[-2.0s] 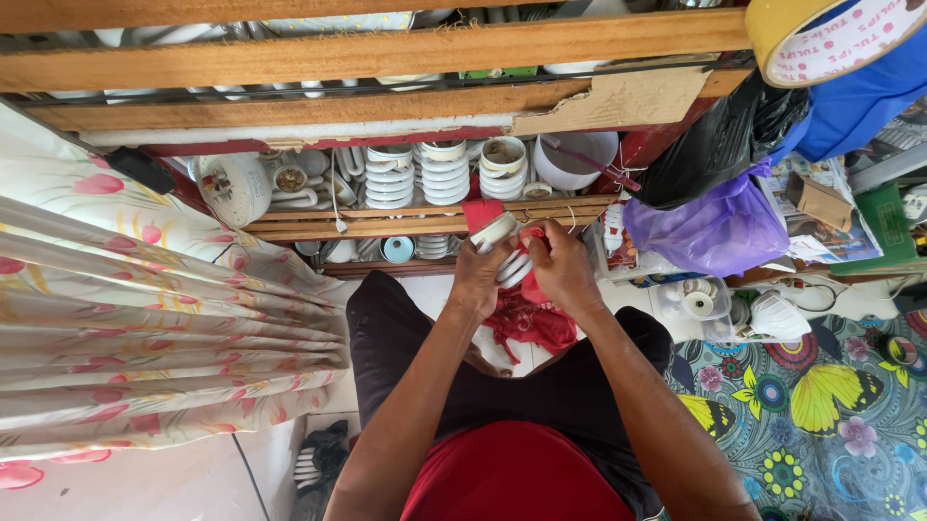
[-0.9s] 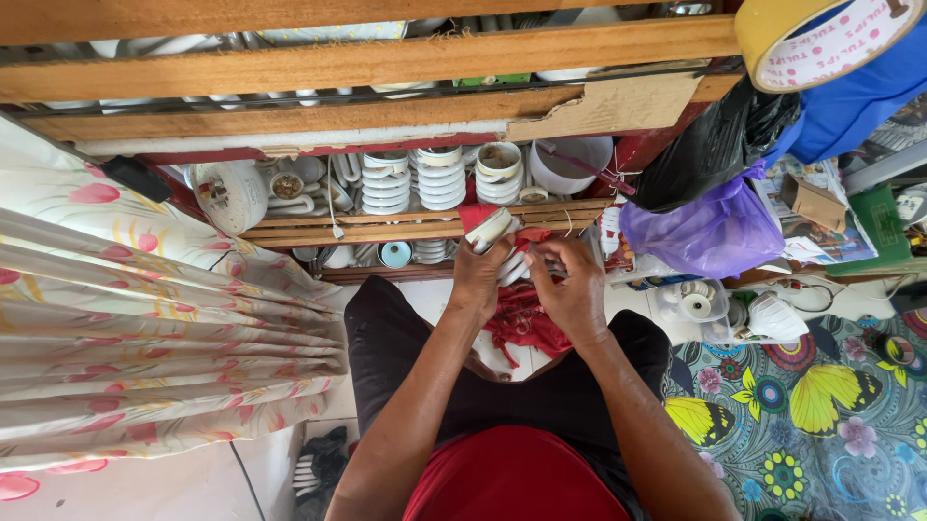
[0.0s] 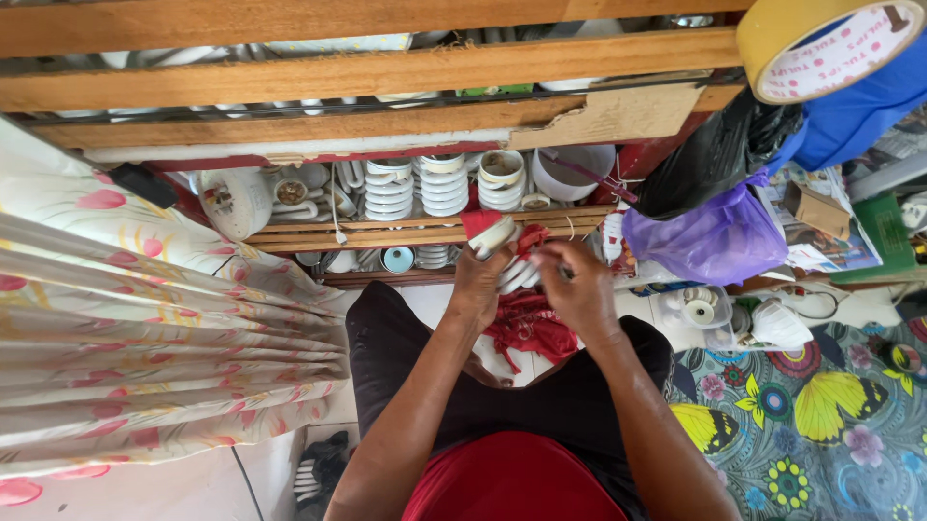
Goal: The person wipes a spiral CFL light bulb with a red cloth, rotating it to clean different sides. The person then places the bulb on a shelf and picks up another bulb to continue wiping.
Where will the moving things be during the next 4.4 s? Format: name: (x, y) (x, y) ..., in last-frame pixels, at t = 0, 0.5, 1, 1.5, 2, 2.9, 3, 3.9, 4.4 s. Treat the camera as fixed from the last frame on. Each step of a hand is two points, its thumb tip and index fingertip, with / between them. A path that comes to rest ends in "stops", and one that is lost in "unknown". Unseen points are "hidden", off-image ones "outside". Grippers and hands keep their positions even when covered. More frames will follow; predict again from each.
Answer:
white spiral CFL bulb: (505, 255) (497, 248) (507, 248) (497, 244) (494, 245) (495, 254) (496, 255) (490, 254) (484, 247)
left hand: (521, 238)/(504, 225) (514, 232)/(495, 220) (521, 231)/(498, 217) (514, 226)/(481, 212) (519, 233)/(481, 219) (508, 237)/(494, 229) (512, 243)/(492, 230) (514, 240)/(487, 229) (508, 229)/(482, 224)
right hand: (531, 258)/(535, 252) (522, 259)/(527, 258) (549, 250)/(560, 211) (514, 258)/(526, 243) (512, 259)/(519, 252) (516, 257)/(516, 251) (515, 257)/(518, 254) (513, 244)/(510, 237) (508, 246)/(507, 238)

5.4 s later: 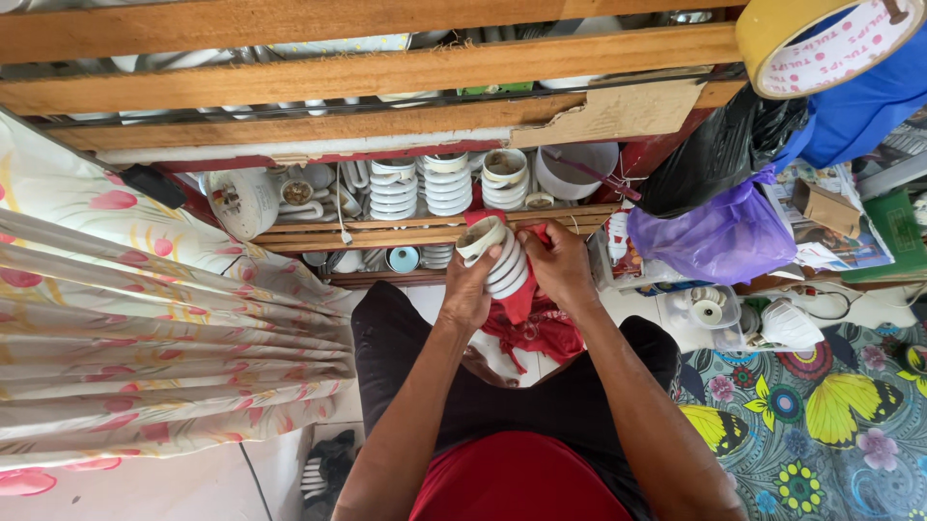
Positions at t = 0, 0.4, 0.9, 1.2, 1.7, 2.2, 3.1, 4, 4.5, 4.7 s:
white spiral CFL bulb: (494, 256) (487, 256) (497, 243) (484, 237) (490, 248) (484, 241) (493, 248) (487, 245) stops
left hand: (503, 244)/(490, 224) (507, 233)/(483, 230) (515, 239)/(489, 218) (510, 224)/(480, 210) (514, 225)/(489, 221) (504, 220)/(480, 221) (512, 223)/(487, 222) (511, 221)/(487, 223) (509, 226)/(486, 212) (513, 232)/(484, 214)
right hand: (523, 234)/(519, 228) (517, 258)/(512, 256) (533, 224)/(529, 217) (508, 253)/(504, 246) (520, 241)/(519, 236) (515, 253)/(507, 246) (519, 238)/(519, 231) (514, 256)/(511, 250) (522, 240)/(519, 231) (524, 236)/(521, 229)

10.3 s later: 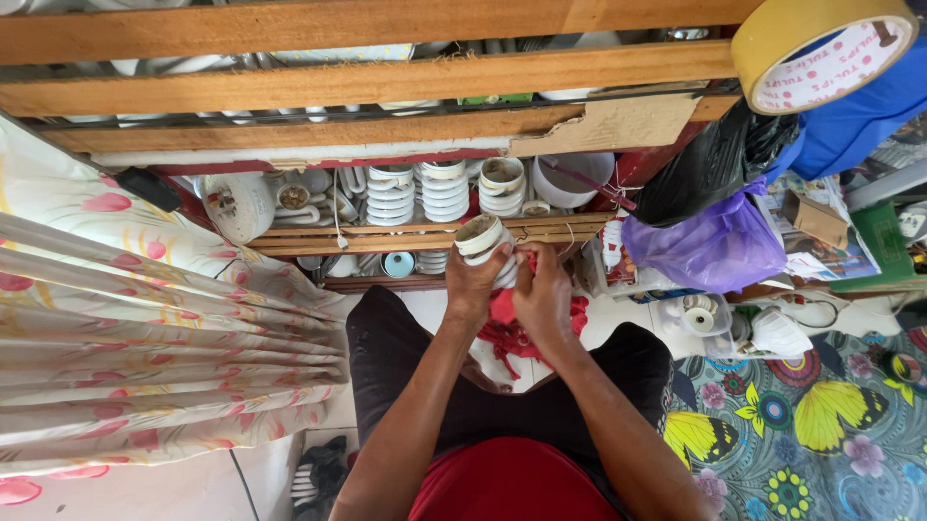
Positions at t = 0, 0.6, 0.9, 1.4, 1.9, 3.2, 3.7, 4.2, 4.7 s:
right hand: (519, 260)/(519, 251) (525, 250)/(521, 243) (524, 265)/(520, 261) (519, 271)/(519, 260) (520, 269)/(517, 261) (529, 252)/(527, 244) (527, 255)/(527, 248) (535, 238)/(533, 232) (530, 248)/(527, 239)

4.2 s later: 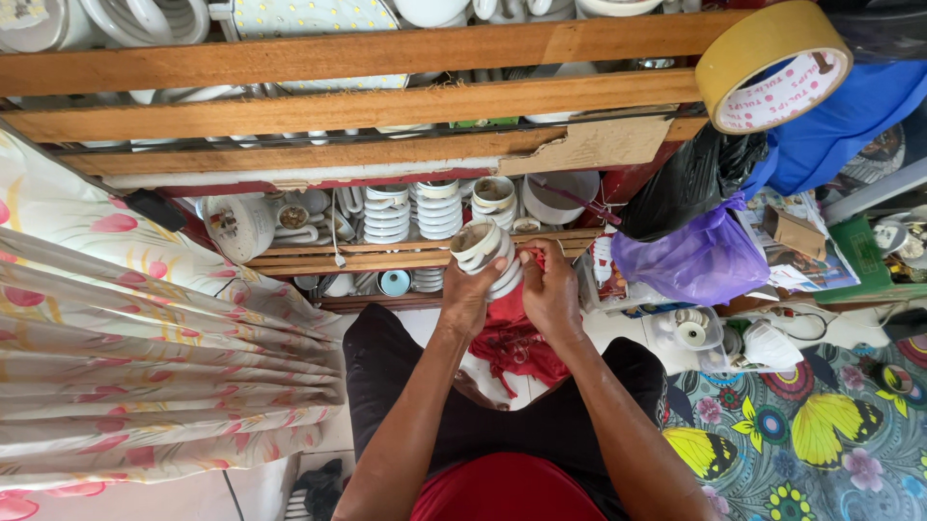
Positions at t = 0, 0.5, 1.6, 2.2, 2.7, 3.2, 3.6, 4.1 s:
right hand: (525, 255)/(523, 249) (521, 264)/(518, 255) (510, 286)/(507, 276) (511, 266)/(505, 260) (509, 270)/(506, 264) (510, 284)/(509, 275) (506, 274)/(502, 268) (522, 264)/(517, 255)

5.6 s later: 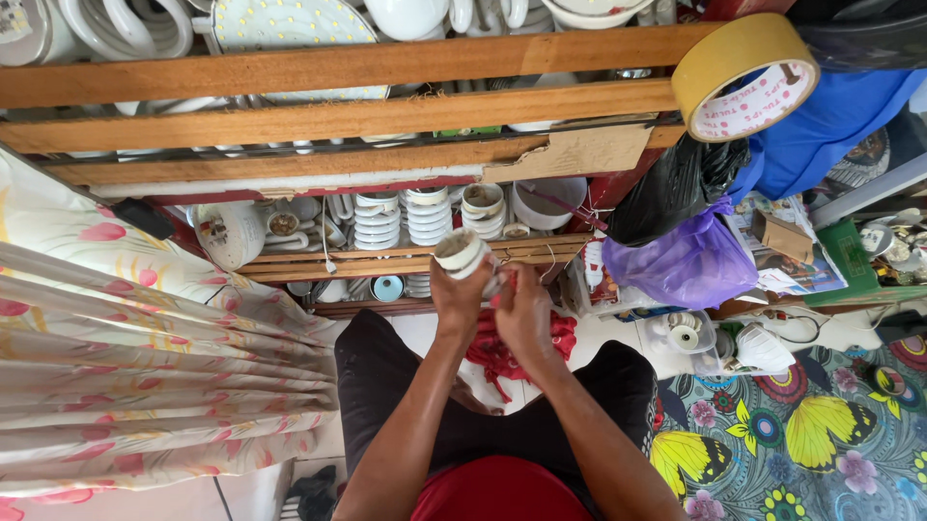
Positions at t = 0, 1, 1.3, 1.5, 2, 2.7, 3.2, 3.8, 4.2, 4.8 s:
right hand: (502, 283)/(498, 272) (503, 276)/(502, 268) (493, 288)/(490, 281) (511, 268)/(510, 265) (512, 267)/(509, 261) (515, 272)/(510, 264) (514, 270)/(511, 263) (495, 290)/(491, 282) (522, 261)/(518, 255) (516, 277)/(509, 270)

